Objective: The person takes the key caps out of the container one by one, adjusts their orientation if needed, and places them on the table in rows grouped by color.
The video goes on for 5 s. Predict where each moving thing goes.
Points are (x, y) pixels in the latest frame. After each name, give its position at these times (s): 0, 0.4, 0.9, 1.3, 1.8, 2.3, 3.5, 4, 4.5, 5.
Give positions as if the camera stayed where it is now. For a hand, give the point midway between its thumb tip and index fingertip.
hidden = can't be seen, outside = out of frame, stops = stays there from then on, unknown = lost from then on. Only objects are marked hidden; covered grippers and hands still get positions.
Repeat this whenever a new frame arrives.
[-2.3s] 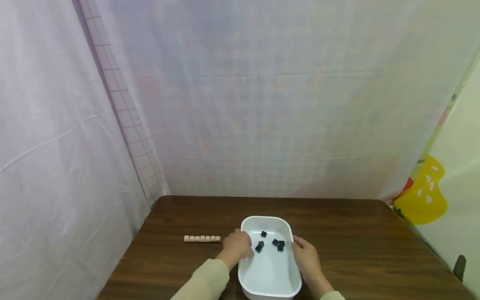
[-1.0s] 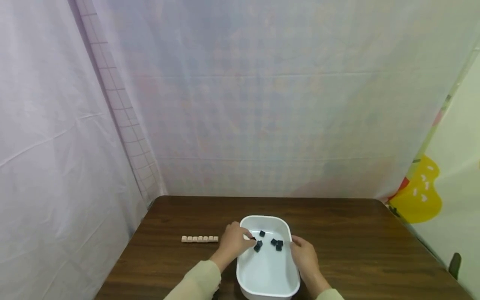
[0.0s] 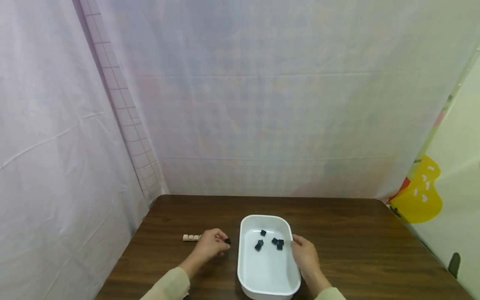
black keycap: (227, 242) (226, 242) (225, 244) (215, 249) (217, 257) (221, 257) hidden hidden hidden hidden
left hand: (236, 242) (234, 242) (232, 239) (225, 247) (224, 255) (229, 256) (253, 231) (266, 237) (266, 241) (267, 247)

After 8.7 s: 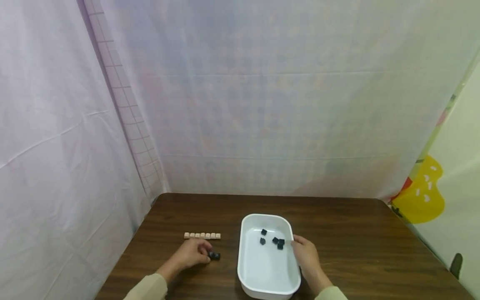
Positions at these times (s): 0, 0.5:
left hand: (218, 252) (231, 235)

